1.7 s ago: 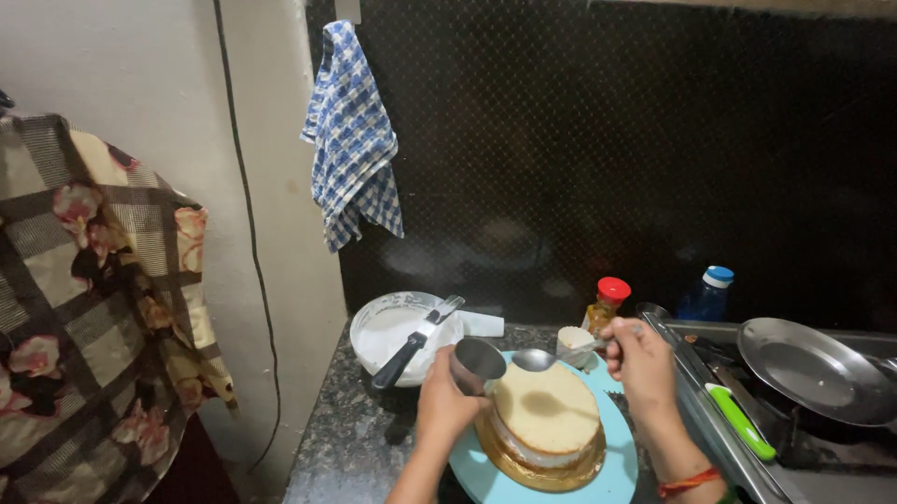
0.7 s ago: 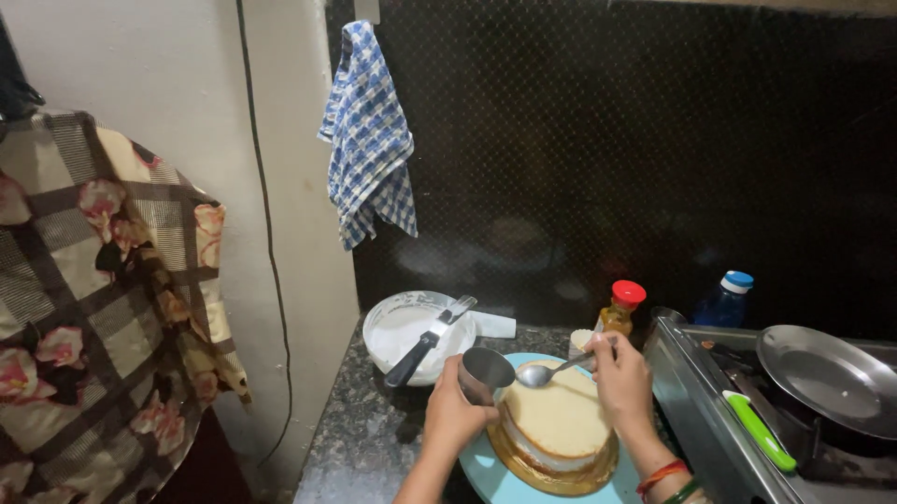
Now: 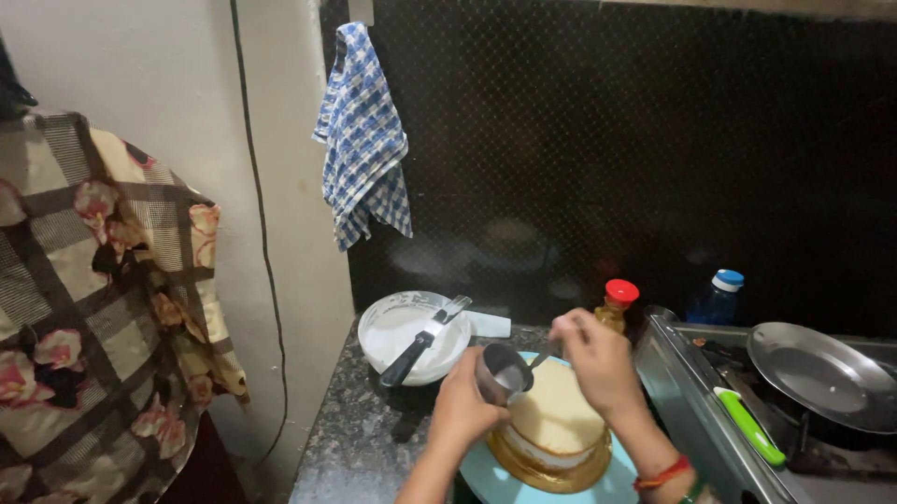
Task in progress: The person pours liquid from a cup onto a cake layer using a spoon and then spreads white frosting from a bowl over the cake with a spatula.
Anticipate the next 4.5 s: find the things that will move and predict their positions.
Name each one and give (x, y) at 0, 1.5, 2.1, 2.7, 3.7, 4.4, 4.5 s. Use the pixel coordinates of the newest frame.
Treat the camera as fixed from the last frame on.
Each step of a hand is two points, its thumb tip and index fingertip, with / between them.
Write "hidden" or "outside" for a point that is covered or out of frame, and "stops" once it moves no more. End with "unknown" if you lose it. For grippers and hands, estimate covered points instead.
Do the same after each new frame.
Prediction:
steel cup: (500, 375) (481, 374) (499, 376) (490, 371) (478, 375) (506, 369) (521, 365)
metal spoon: (537, 360) (549, 366) (537, 360) (560, 357) (546, 370) (542, 361) (548, 356)
left hand: (506, 416)/(483, 348) (489, 413)/(455, 353) (505, 416)/(478, 351) (495, 408)/(468, 347) (487, 415)/(454, 356) (511, 410)/(489, 343) (522, 408)/(505, 338)
right hand: (564, 319)/(557, 336) (588, 337)/(580, 350) (583, 317)/(572, 331) (622, 327)/(609, 338) (587, 340)/(578, 351) (571, 328)/(562, 341) (557, 335)/(552, 350)

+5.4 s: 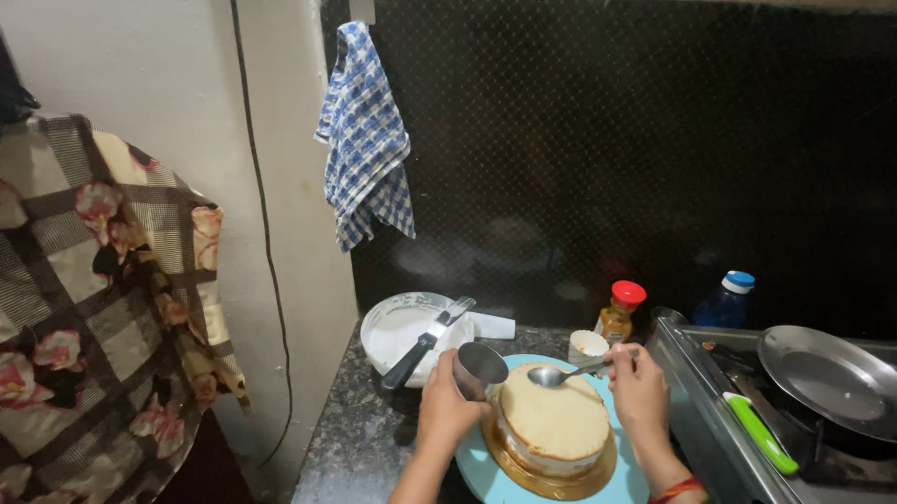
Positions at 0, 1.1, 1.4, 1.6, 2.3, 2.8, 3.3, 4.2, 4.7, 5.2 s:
steel cup: (478, 371) (487, 372) (531, 355) (524, 357) (480, 369) (481, 373) (480, 376) (493, 363) (468, 375) (474, 372)
metal spoon: (568, 374) (561, 343) (557, 342) (556, 355) (576, 377) (564, 361) (591, 359) (569, 349) (575, 376) (600, 358)
left hand: (485, 407)/(456, 348) (493, 413)/(463, 352) (527, 400)/(511, 328) (525, 398)/(504, 330) (486, 410)/(459, 349) (488, 411)/(457, 350) (489, 416)/(458, 354) (503, 401)/(468, 340) (488, 410)/(442, 358) (494, 409)/(452, 355)
right hand: (618, 347)/(608, 359) (626, 322)/(610, 333) (565, 329)/(560, 344) (596, 325)/(583, 340) (625, 351)/(614, 364) (604, 339)/(599, 347) (634, 337)/(630, 349) (634, 315)/(620, 328) (622, 344)/(611, 357) (653, 340)/(639, 351)

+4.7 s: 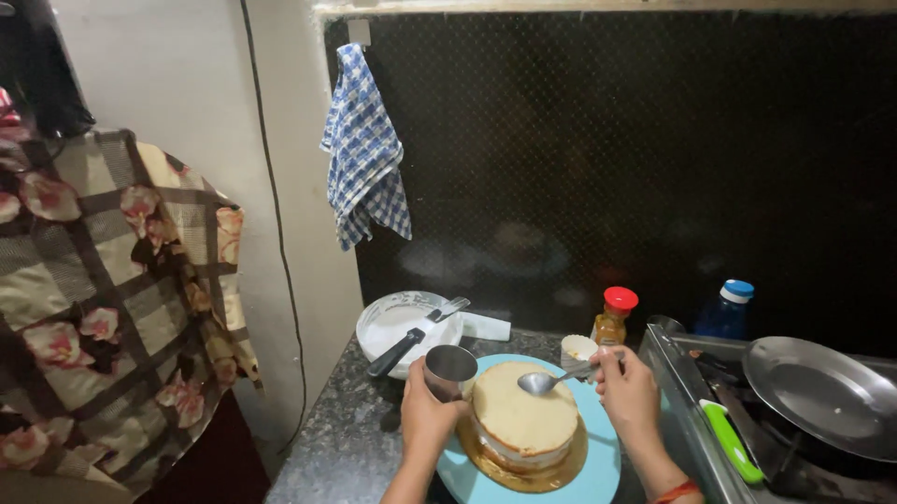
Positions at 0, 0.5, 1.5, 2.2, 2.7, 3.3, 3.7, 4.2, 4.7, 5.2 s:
steel cup: (450, 372) (455, 369) (465, 359) (458, 364) (456, 363) (454, 363) (478, 362) (476, 356) (451, 368) (455, 368)
metal spoon: (556, 379) (575, 362) (563, 361) (580, 386) (602, 376) (545, 364) (513, 334) (513, 343) (544, 370) (574, 377)
left hand: (466, 406)/(427, 355) (471, 406)/(436, 352) (473, 394)/(441, 338) (470, 399)/(432, 344) (469, 403)/(431, 344) (469, 402)/(431, 344) (482, 397)/(454, 338) (478, 387)/(452, 328) (462, 402)/(427, 348) (469, 405)/(431, 348)
right hand: (604, 350)/(594, 362) (626, 345)/(615, 356) (624, 334)/(610, 345) (632, 352)/(622, 366) (647, 348)/(640, 359) (587, 335)/(579, 346) (569, 307)/(557, 317) (565, 309)/(554, 322) (587, 337)/(578, 352) (613, 330)/(607, 346)

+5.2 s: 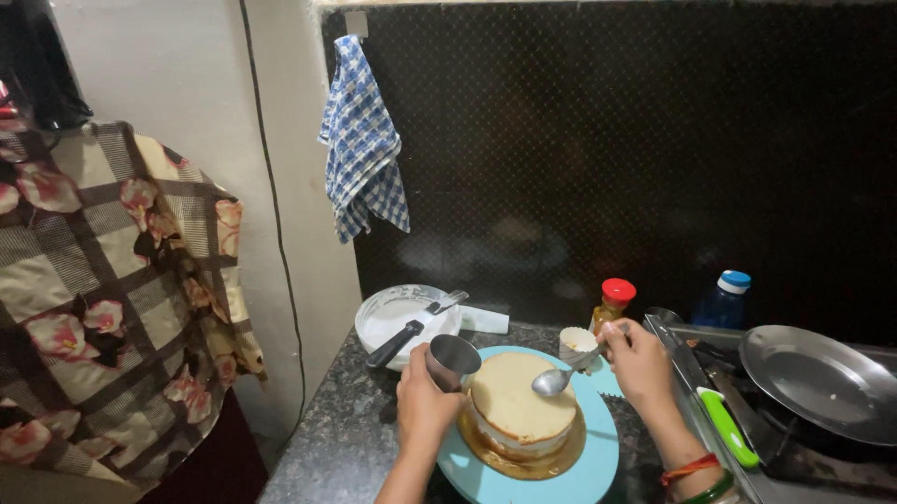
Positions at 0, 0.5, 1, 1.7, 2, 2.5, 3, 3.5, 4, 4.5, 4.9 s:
steel cup: (451, 363) (452, 361) (505, 329) (536, 301) (533, 311) (535, 324) stops
metal spoon: (569, 371) (539, 348) (527, 311) hidden hidden hidden (537, 291) stops
light blue cake turntable: (527, 427) (527, 427) (527, 427) (527, 427) (527, 427) (527, 427) (538, 427) (533, 429) (533, 432) (534, 424) (528, 400)
left hand: (465, 400)/(427, 344) (464, 397)/(427, 341) (513, 370)/(485, 308) (511, 317)/(487, 287) (503, 314)/(487, 287) (492, 325)/(483, 305) (466, 359)/(460, 351) (445, 392)/(451, 371) (449, 385)/(449, 366) (458, 388)/(451, 372) (406, 345)/(371, 344)
right hand: (608, 324)/(601, 340) (567, 320)/(561, 331) (530, 294)/(526, 296) (527, 306)/(546, 268) (524, 322)/(540, 292) (530, 327)/(551, 296) (594, 348)/(575, 352) (601, 367)/(575, 366) (603, 367)/(579, 366) (594, 362)/(582, 360) (476, 322)/(478, 316)

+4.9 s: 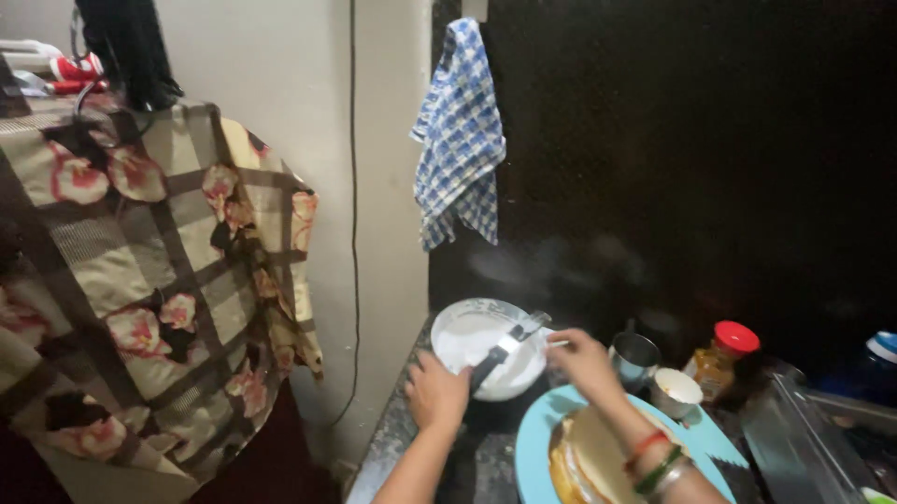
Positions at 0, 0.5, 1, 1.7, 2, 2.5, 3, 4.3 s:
black-handled icing spatula: (500, 353) (521, 348) (502, 339) (551, 344) (578, 353) (529, 377) (530, 393) (521, 318)
light blue cake turntable: (617, 468) (617, 468) (617, 468) (617, 468) (617, 468) (593, 482) (597, 486) (604, 465)
left hand: (469, 368)/(430, 361) (458, 355)/(449, 374) (451, 352)/(447, 329) (494, 429)/(500, 445) (506, 439)/(508, 435) (513, 454)/(509, 466) (518, 460)/(515, 487) (435, 364)/(435, 361)
right hand: (548, 351)/(548, 342) (520, 348)/(559, 322) (528, 355)/(517, 339) (578, 340)/(559, 339) (622, 371)/(598, 380) (559, 372)/(576, 373) (557, 394)/(574, 395) (537, 325)/(537, 325)

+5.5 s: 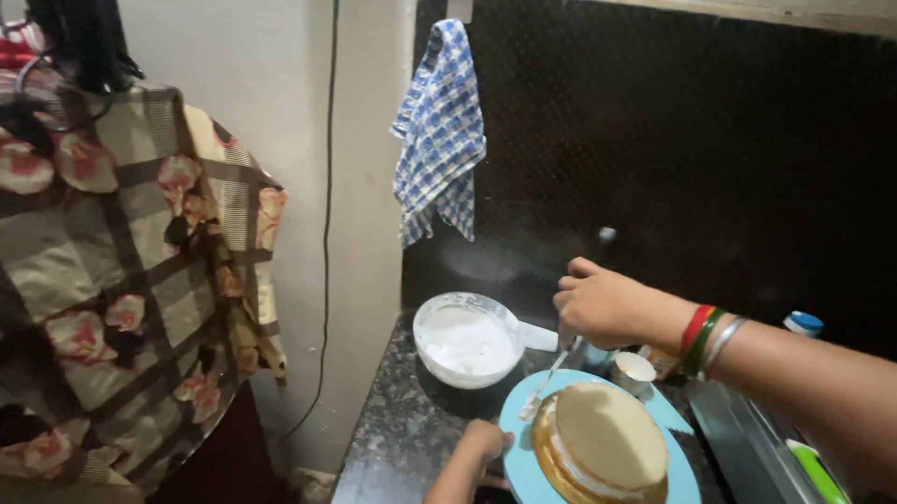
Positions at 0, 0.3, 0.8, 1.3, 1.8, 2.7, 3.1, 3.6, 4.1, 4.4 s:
black-handled icing spatula: (568, 329) (563, 350) (563, 372) (582, 374) (523, 310) (588, 318) (567, 352) (564, 350) (574, 361) (587, 315)
light blue cake turntable: (600, 452) (601, 456) (601, 458) (593, 433) (593, 433) (593, 433) (595, 443) (597, 450) stops
left hand: (513, 436)/(512, 441) (517, 449)/(513, 451) (516, 446)/(515, 433) (510, 425)/(502, 429) (419, 339)/(419, 334) (525, 435)/(526, 435) (517, 433)/(519, 442) (518, 440)/(517, 449) (509, 426)/(511, 436) (476, 390)/(480, 397)
right hand: (590, 335)/(570, 347) (568, 362)/(579, 359) (568, 392)/(585, 385) (589, 381)/(609, 380) (516, 309)/(511, 308) (600, 319)/(579, 329) (576, 369)/(587, 358) (573, 375)/(579, 364) (590, 393)/(603, 380) (590, 334)/(584, 332)

